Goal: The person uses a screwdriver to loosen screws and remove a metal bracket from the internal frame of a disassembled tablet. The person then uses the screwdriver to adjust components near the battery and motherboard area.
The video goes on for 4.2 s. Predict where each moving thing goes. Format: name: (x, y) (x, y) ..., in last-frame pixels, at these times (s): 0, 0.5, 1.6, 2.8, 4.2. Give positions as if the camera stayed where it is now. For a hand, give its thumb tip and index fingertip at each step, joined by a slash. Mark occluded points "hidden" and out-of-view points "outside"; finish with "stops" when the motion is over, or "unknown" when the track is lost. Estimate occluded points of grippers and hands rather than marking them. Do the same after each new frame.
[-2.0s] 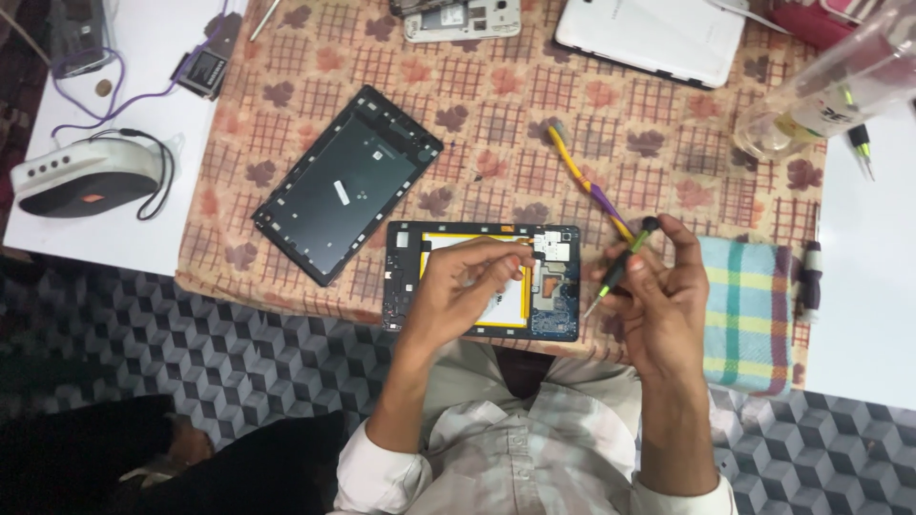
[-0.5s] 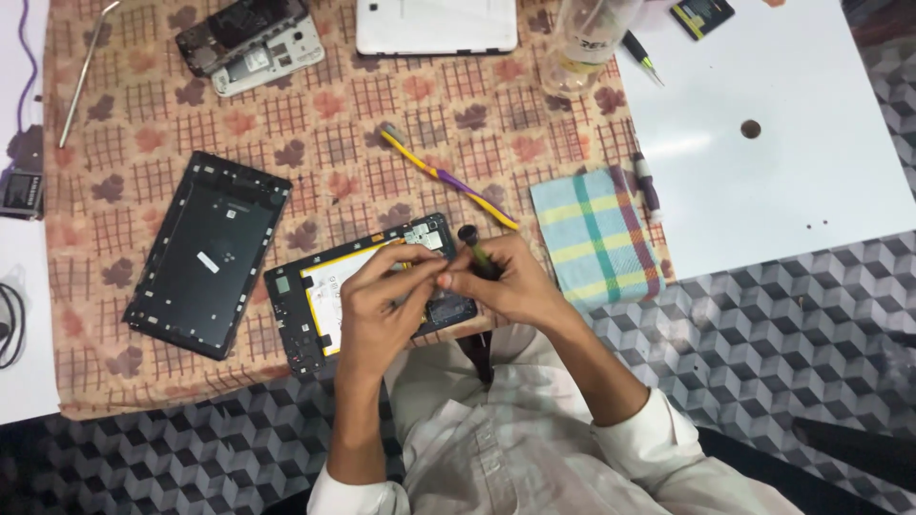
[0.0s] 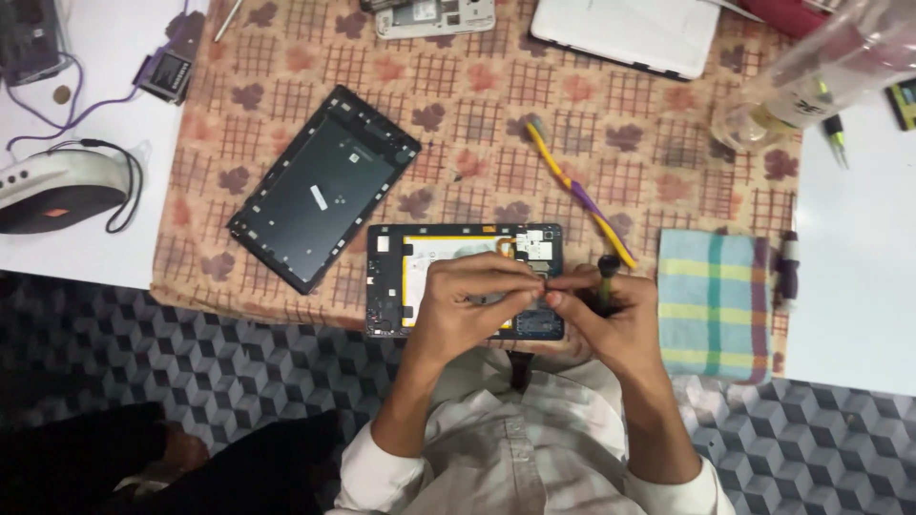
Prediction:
green and black precision screwdriver: (605, 285) (595, 287) (601, 284) (617, 265) (637, 284)
left hand: (530, 294)/(536, 277) (526, 291)/(545, 276) (547, 303)/(546, 292) (520, 278)/(524, 270) (533, 281)/(542, 279)
right hand: (551, 297)/(551, 289) (549, 298)/(546, 291) (558, 296)/(555, 297) (579, 285)/(603, 258) (597, 276)/(711, 282)

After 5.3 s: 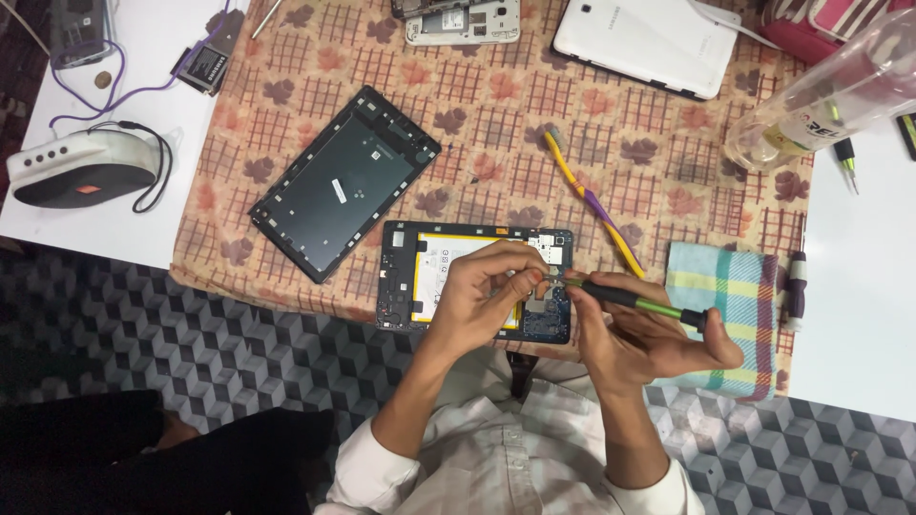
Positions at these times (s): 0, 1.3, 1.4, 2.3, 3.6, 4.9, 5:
green and black precision screwdriver: (631, 300) (618, 229) (616, 228) (613, 227) (616, 222) stops
left hand: (537, 275)/(546, 271) (540, 272)/(508, 207) (542, 273)/(508, 207) (540, 267)/(528, 223) (554, 282)/(501, 203) stops
right hand: (584, 278)/(690, 301) (588, 234)/(666, 226) (587, 233)/(664, 223) (586, 235)/(659, 215) (592, 231)/(666, 205) stops

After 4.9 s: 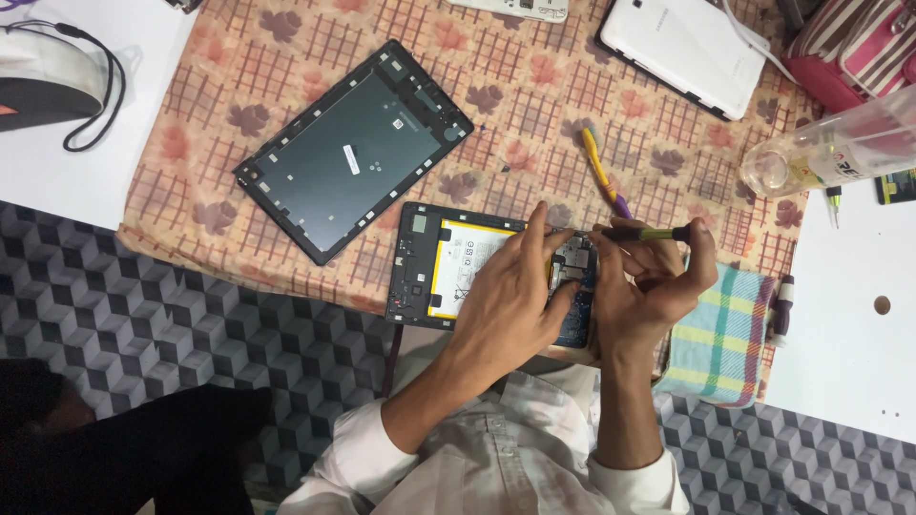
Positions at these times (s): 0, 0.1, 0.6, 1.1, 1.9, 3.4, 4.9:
green and black precision screwdriver: (635, 233) (635, 233) (627, 234) (624, 219) (606, 218) stops
left hand: (570, 288)/(538, 205) (570, 287)/(538, 204) (570, 287)/(536, 205) (567, 288)/(537, 205) (565, 286)/(532, 206) (569, 291)/(541, 203) (553, 275)/(526, 204)
right hand: (604, 239)/(693, 229) (605, 238)/(694, 228) (607, 240)/(671, 226) (625, 223)/(669, 200) (594, 230)/(639, 194) (592, 235)/(647, 201) (596, 229)/(652, 208)

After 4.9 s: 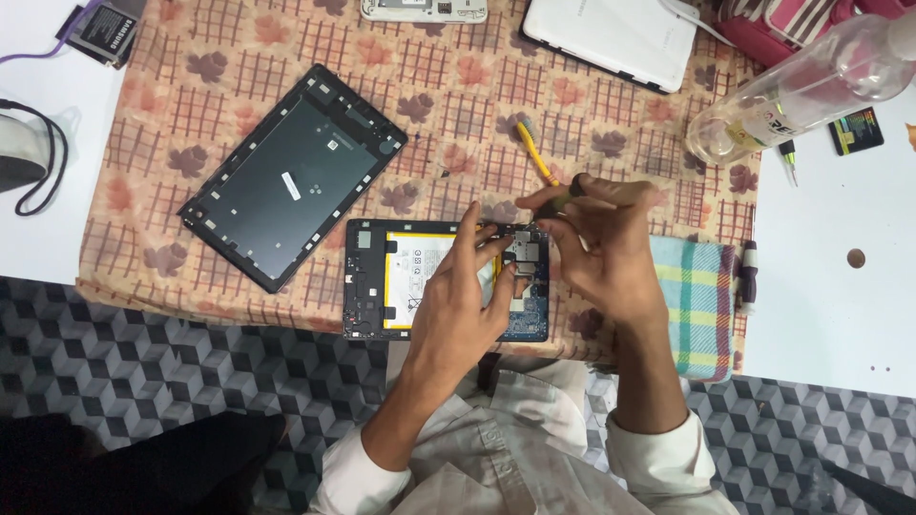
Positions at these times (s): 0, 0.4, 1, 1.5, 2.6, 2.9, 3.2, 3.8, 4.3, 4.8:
green and black precision screwdriver: (552, 205) (562, 197) (553, 208) (558, 210) (555, 204) (559, 202) (559, 208) (548, 201) (533, 216) (535, 201)
right hand: (543, 218)/(590, 191) (546, 226)/(599, 185) (545, 229)/(584, 191) (546, 225)/(603, 197) (539, 222)/(590, 192) (544, 213)/(593, 187) (558, 225)/(599, 201) (535, 229)/(567, 184) (536, 239)/(546, 190) (523, 235)/(554, 173)

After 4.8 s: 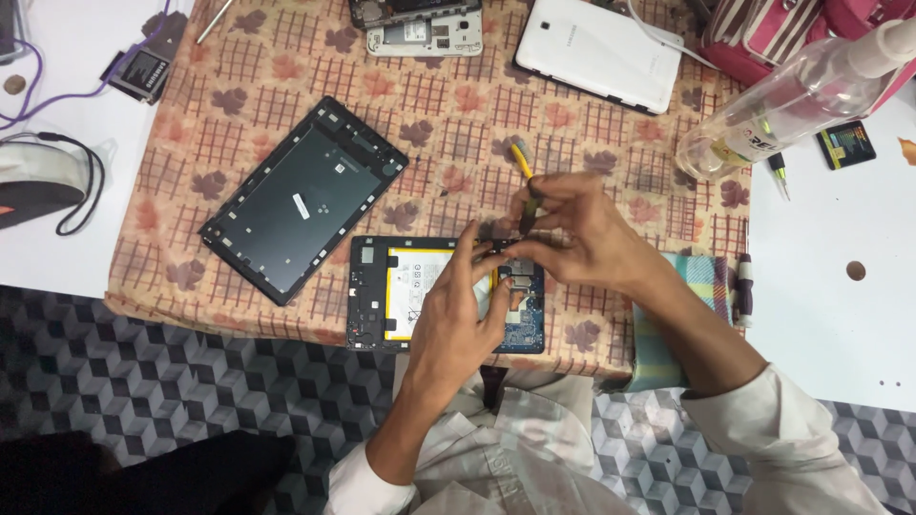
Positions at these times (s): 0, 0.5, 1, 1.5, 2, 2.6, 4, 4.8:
green and black precision screwdriver: (528, 213) (530, 216) (524, 209) (538, 206) (543, 206) (551, 192) (528, 214) (530, 216)
right hand: (520, 246)/(544, 186) (515, 235)/(542, 182) (522, 237)/(526, 179) (546, 227)/(557, 181) (542, 219)/(580, 188) (557, 207)/(580, 159) (538, 234)/(552, 195) (542, 228)/(549, 193)

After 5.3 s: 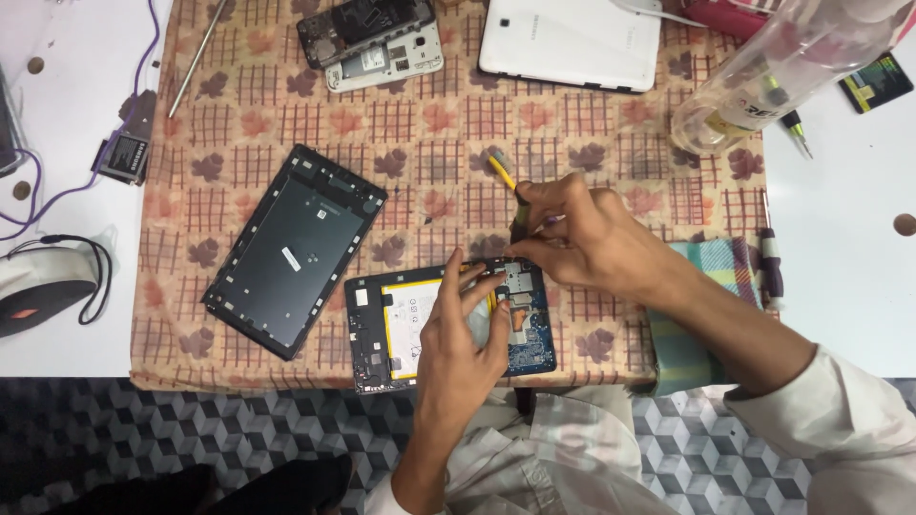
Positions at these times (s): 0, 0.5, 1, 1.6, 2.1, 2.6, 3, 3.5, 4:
green and black precision screwdriver: (521, 219) (526, 225) (518, 228) (565, 162) (559, 178) (531, 203) (531, 210) stops
left hand: (500, 306)/(455, 250) (501, 305)/(456, 250) (499, 304)/(455, 250) (505, 311)/(452, 254) (496, 315)/(464, 244) (489, 299)/(447, 240) (489, 298)/(445, 240) (481, 291)/(446, 237) (479, 298)/(445, 241)
right hand: (525, 241)/(544, 199) (529, 231)/(550, 189) (520, 243)/(544, 209) (560, 169)/(605, 105) (552, 186)/(591, 115) (521, 223)/(546, 159) (519, 229)/(549, 171) stops

